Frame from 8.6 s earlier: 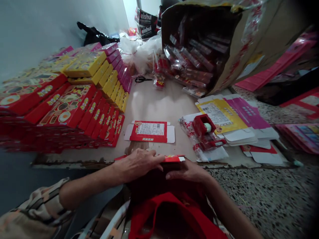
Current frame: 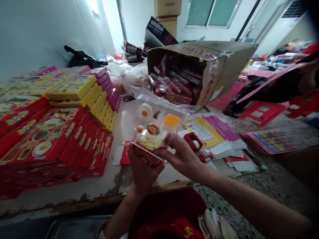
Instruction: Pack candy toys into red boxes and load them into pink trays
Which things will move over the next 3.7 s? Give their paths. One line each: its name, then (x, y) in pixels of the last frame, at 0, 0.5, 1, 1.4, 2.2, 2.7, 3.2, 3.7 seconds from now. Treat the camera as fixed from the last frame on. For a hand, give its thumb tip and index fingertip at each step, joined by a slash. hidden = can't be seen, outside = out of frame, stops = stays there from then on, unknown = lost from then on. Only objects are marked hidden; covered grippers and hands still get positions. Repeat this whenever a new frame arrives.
red candy box: (147, 156) (144, 157) (140, 157) (141, 158) (137, 162) (138, 164) (138, 160) (168, 200)
clear wrapped tray of food-shaped candy: (156, 123) (154, 141) (139, 142) (139, 147) hidden hidden hidden hidden
right hand: (157, 150)/(163, 144) (147, 165)/(148, 124) (150, 145)/(152, 130) (150, 153)/(153, 138) (148, 156)/(139, 149) (143, 153)/(141, 148) (152, 157)/(146, 146) (204, 154)/(205, 158)

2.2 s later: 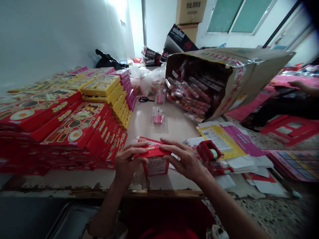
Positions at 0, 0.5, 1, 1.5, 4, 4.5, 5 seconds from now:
red candy box: (156, 160) (156, 162) (155, 158) (181, 204) (75, 115) (79, 116) (79, 116)
red candy box: (147, 141) (147, 141) (147, 141) (147, 141) (147, 141) (147, 141) (154, 150)
left hand: (150, 156)/(147, 153) (152, 150)/(151, 148) (156, 156)/(149, 150) (179, 173)/(176, 178) (57, 138)/(80, 125) (129, 142)/(135, 129) (156, 152)/(156, 143)
right hand: (166, 157)/(158, 148) (162, 152)/(159, 147) (170, 157)/(166, 145) (224, 164)/(224, 169) unknown

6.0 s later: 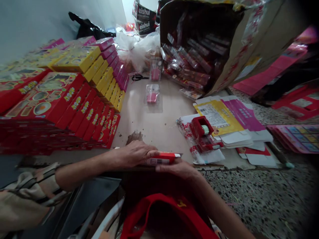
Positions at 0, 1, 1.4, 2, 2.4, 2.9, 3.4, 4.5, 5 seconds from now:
red candy box: (162, 158) (157, 168) (155, 175) (155, 167) (157, 171) (145, 147) (162, 168) (175, 178) (134, 149)
right hand: (159, 168)/(153, 159) (161, 145)/(163, 129) (163, 136)/(162, 138) (162, 132)/(166, 135) (165, 143)/(166, 140) (218, 136)/(217, 138) (224, 149)/(225, 155) (198, 153)/(202, 160) (167, 114)/(171, 113)

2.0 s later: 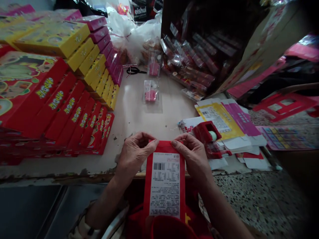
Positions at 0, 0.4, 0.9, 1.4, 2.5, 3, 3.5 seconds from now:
red candy box: (164, 184) (168, 190) (160, 167) (177, 189) (186, 194) (147, 178) (139, 132)
left hand: (160, 140)/(155, 145) (164, 160)/(155, 152) (149, 126)/(137, 125) (181, 157)/(170, 152) (222, 186)/(203, 164) (143, 180)/(124, 156) (131, 142)/(133, 136)
right hand: (171, 141)/(174, 143) (175, 153)/(173, 148) (232, 146)/(226, 146) (239, 161)/(237, 166) (211, 165)/(216, 173) (173, 117)/(176, 117) (141, 102)/(149, 85)

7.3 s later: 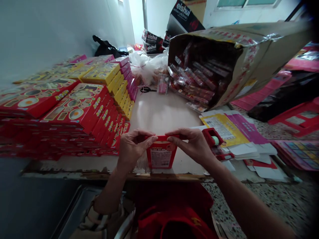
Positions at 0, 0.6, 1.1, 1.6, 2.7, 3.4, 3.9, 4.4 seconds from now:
red candy box: (161, 152) (165, 157) (165, 155) (163, 156) (190, 190) (200, 198) (134, 148) (64, 95)
left hand: (157, 140)/(153, 136) (160, 157)/(155, 147) (161, 155)/(154, 147) (157, 152)/(157, 147) (198, 161)/(188, 164) (214, 161)/(207, 167) unknown
right hand: (167, 139)/(164, 135) (176, 153)/(171, 142) (176, 147)/(172, 144) (176, 153)/(170, 144) (236, 166)/(233, 171) (220, 170)/(224, 176) unknown

